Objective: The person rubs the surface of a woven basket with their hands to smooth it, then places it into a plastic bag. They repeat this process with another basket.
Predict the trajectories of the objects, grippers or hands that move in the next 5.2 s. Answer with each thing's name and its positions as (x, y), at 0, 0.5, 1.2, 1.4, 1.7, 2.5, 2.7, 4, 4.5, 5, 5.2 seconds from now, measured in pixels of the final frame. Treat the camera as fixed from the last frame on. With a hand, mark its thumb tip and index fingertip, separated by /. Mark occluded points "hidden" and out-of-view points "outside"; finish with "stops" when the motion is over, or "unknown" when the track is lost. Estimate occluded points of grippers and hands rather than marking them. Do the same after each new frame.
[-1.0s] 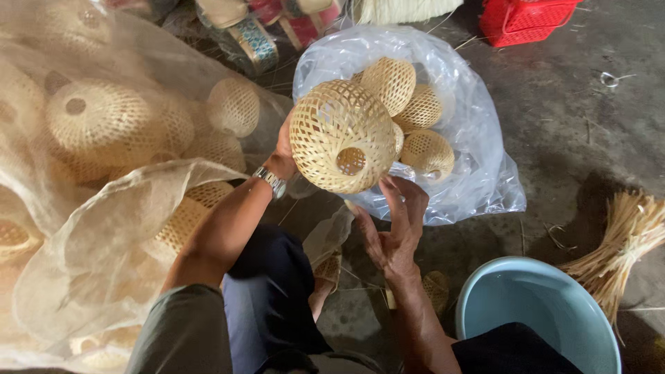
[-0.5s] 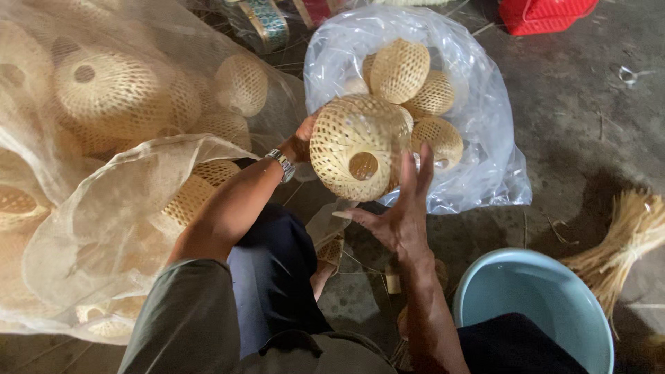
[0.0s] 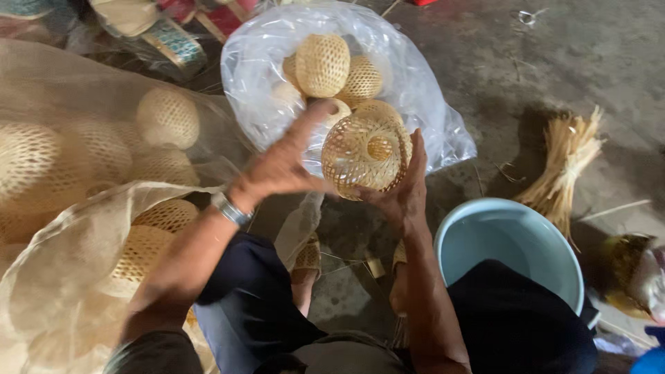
large woven bamboo basket: (366, 156) (375, 165) (391, 155) (388, 137) (389, 127) (392, 144) (390, 142) (356, 132) (327, 120) (326, 122) (318, 118)
small tan sanding piece: (375, 267) (375, 267) (375, 267) (375, 267) (375, 267) hidden hidden hidden (404, 179) (386, 134) (383, 139)
left hand: (334, 193)/(327, 104) (363, 179)/(350, 100) (364, 173)/(369, 95) (359, 145)/(360, 86) (367, 130)/(368, 88) (375, 153)/(375, 101) (375, 151)/(375, 103) (350, 191)/(332, 109) (336, 166)/(321, 95) (340, 173)/(339, 110) (331, 178)/(338, 115)
right hand: (350, 193)/(420, 131) (419, 200)/(454, 164) (591, 346)/(585, 335) (524, 344)/(531, 346) outside/(465, 366) outside outside (359, 255)/(361, 234) (414, 183)/(427, 174) (392, 167)/(410, 146) (385, 168)/(402, 148)

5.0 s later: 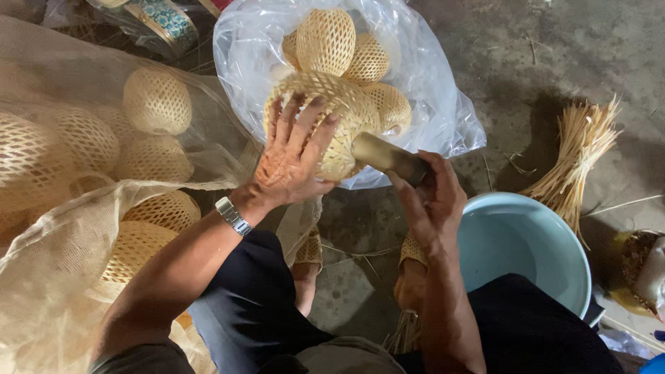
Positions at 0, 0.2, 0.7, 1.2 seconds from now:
small tan sanding piece: (390, 159) (386, 162) (375, 163) (367, 173)
left hand: (338, 179)/(335, 113) (328, 185)/(335, 118) (329, 170)/(343, 129) (328, 167)/(351, 142)
right hand: (395, 178)/(416, 154) (387, 178)/(407, 155) (369, 166)/(372, 161) (364, 176)/(365, 170)

